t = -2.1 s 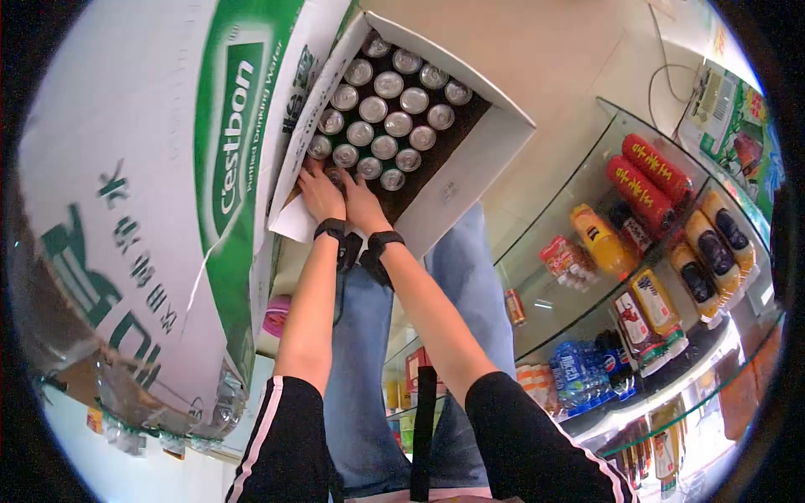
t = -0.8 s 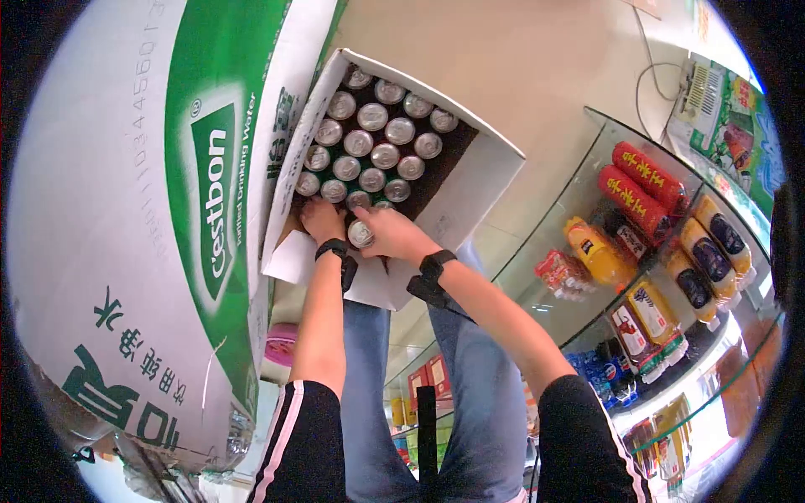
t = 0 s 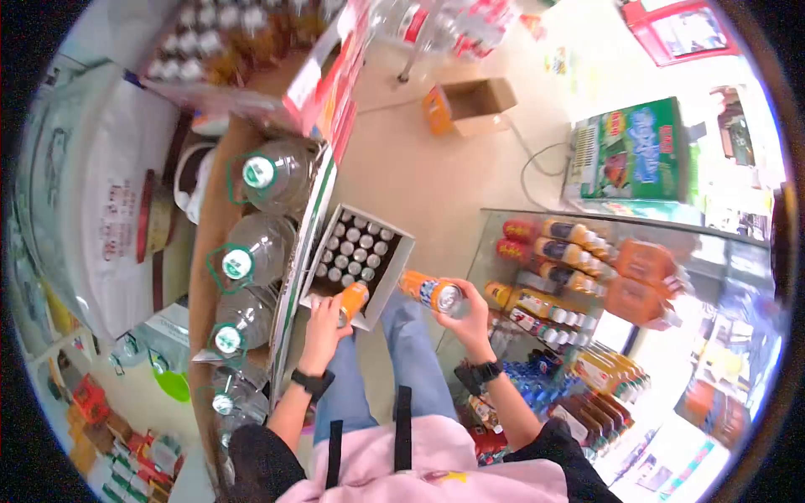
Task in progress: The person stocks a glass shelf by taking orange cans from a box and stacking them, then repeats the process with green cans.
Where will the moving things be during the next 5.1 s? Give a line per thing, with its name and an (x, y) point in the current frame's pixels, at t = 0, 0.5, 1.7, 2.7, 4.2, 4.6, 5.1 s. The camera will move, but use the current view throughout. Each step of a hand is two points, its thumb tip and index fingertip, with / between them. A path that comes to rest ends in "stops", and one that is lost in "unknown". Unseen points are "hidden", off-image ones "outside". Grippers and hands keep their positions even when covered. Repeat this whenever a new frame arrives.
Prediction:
orange Fanta can: (351, 302) outside hidden (660, 497) (663, 462) (658, 467) (653, 463)
orange Fanta can: (431, 293) (543, 480) outside outside (668, 490) (681, 485) (682, 480)
right hand: (436, 310)/(450, 283) (604, 490)/(605, 489) outside unknown

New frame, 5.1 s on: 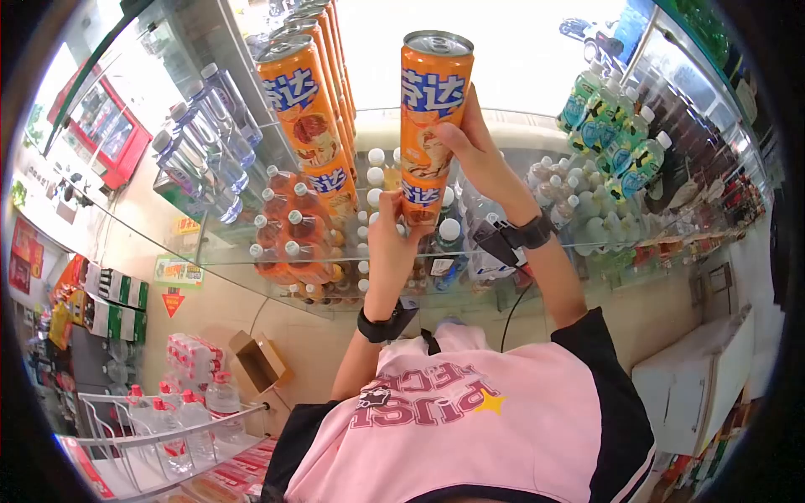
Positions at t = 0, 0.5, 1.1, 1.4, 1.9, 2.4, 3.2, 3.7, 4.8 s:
orange Fanta can: (421, 204) (421, 204) (421, 198) (418, 175) (403, 123) (383, 104) (369, 94) (371, 94) (376, 95)
orange Fanta can: (433, 107) (430, 108) (436, 108) (424, 90) (403, 57) (376, 41) (361, 35) (364, 33) (368, 35)
left hand: (429, 226)/(405, 197) (429, 223)/(404, 202) (428, 218)/(405, 201) (429, 193)/(403, 177) (408, 145)/(392, 130) (410, 140)/(375, 114) (400, 132)/(373, 107) (400, 134)/(375, 107) (404, 135)/(389, 113)
right hand: (436, 124)/(443, 74) (431, 127)/(438, 76) (417, 215)/(429, 172) (417, 192)/(424, 146) (399, 144)/(404, 107) (379, 117)/(385, 88) (371, 103)/(379, 83) (369, 105)/(382, 84) (375, 108)/(387, 87)

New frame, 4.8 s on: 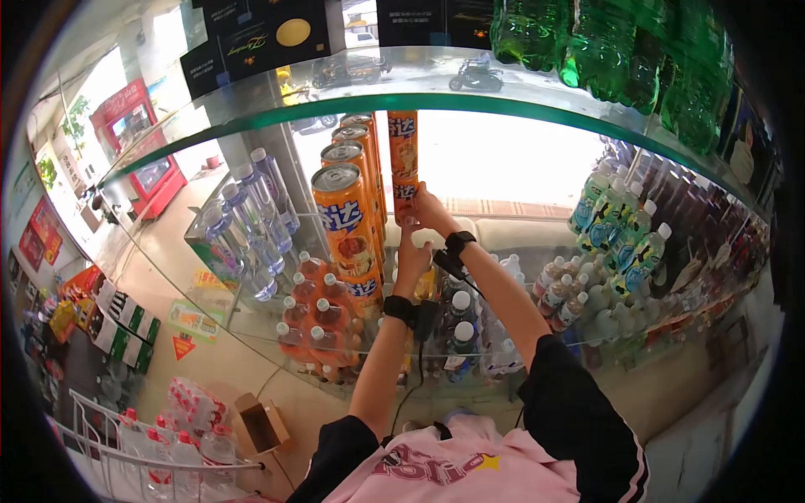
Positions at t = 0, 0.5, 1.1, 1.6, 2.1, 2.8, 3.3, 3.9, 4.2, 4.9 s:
left hand: (429, 241)/(417, 219) (434, 239)/(427, 227) (437, 239)/(432, 232) (432, 240)/(428, 232) (371, 303)/(372, 281) (339, 263)/(362, 253) (337, 260)/(362, 250) (329, 262)/(355, 253) (290, 316)/(296, 300) (499, 487)/(494, 490)
right hand: (405, 215)/(416, 195) (403, 211)/(421, 189) (404, 210)/(418, 194) (404, 211)/(420, 196) (405, 232)/(431, 195) (381, 267)/(375, 255) (385, 264)/(375, 251) (385, 310)/(390, 278) (410, 377)/(394, 364) (544, 405)/(541, 402)

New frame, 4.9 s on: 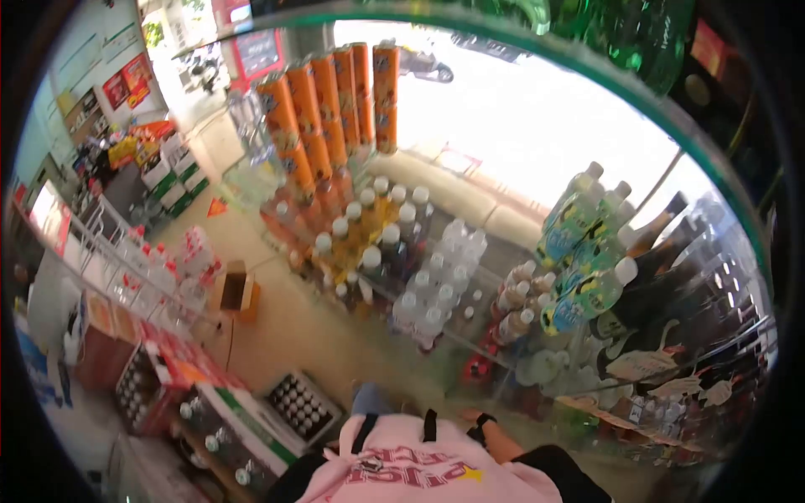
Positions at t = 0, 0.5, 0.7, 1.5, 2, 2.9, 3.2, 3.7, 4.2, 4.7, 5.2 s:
left hand: (348, 445)/(345, 446) (343, 448)/(340, 447) (327, 470)/(328, 467) (323, 443)/(326, 445) (314, 422)/(316, 423) (298, 409)/(288, 403) (299, 404)/(287, 402) (298, 409)/(287, 407) (317, 415)/(322, 420) stops
right hand: (453, 413)/(455, 409) (443, 426)/(445, 427) (414, 390)/(418, 389) (325, 428)/(329, 426) (308, 406)/(307, 396) (301, 402)/(296, 399) (302, 400)/(297, 397) (303, 400)/(297, 393) (320, 414)/(312, 401) (319, 412)/(311, 400) (312, 407)/(306, 397)

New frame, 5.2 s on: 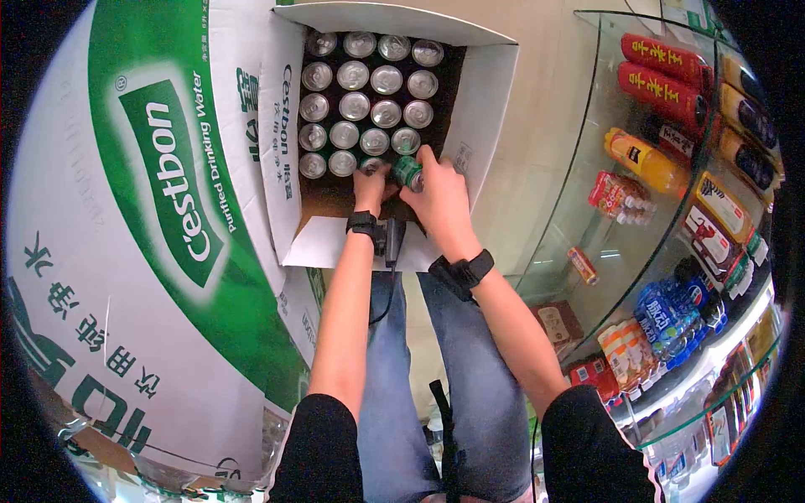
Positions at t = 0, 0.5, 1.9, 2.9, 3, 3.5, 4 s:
green Sprite can: (371, 167) (361, 180) hidden hidden hidden hidden hidden
green Sprite can: (409, 174) (429, 169) hidden hidden hidden hidden hidden
left hand: (387, 163)/(370, 163) (377, 168)/(361, 187) unknown
right hand: (411, 192)/(423, 154) (433, 193)/(460, 163) unknown

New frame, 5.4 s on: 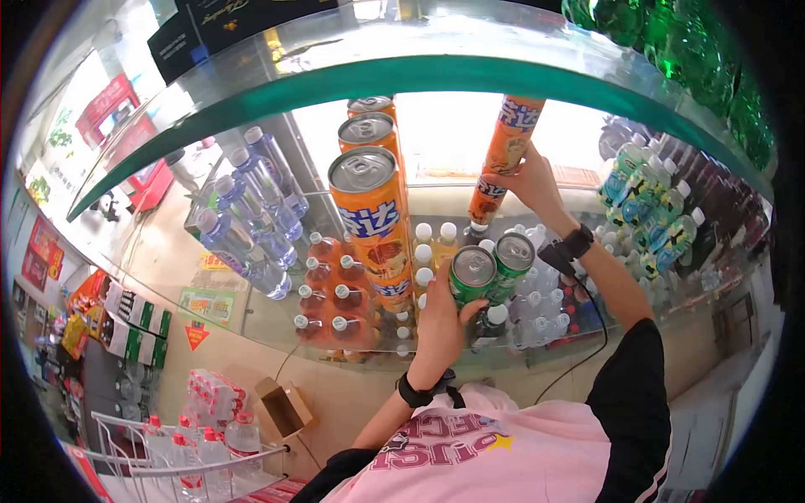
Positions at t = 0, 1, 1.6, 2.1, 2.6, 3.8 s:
orange Fanta can: (487, 200) (555, 327) (410, 339) (402, 324) stops
orange Fanta can: (513, 133) (621, 273) (410, 269) (392, 252) (379, 249) (390, 258)
left hand: (484, 301)/(445, 261) (460, 321)/(433, 276) (421, 345)/(382, 304) (408, 328)/(370, 288) (414, 334)/(362, 287) (403, 342)/(376, 315)
right hand: (488, 175)/(506, 145) (566, 328)/(597, 284) (394, 348)/(409, 283) (380, 333)/(406, 274) (379, 322)/(407, 280) (378, 322)/(410, 282)

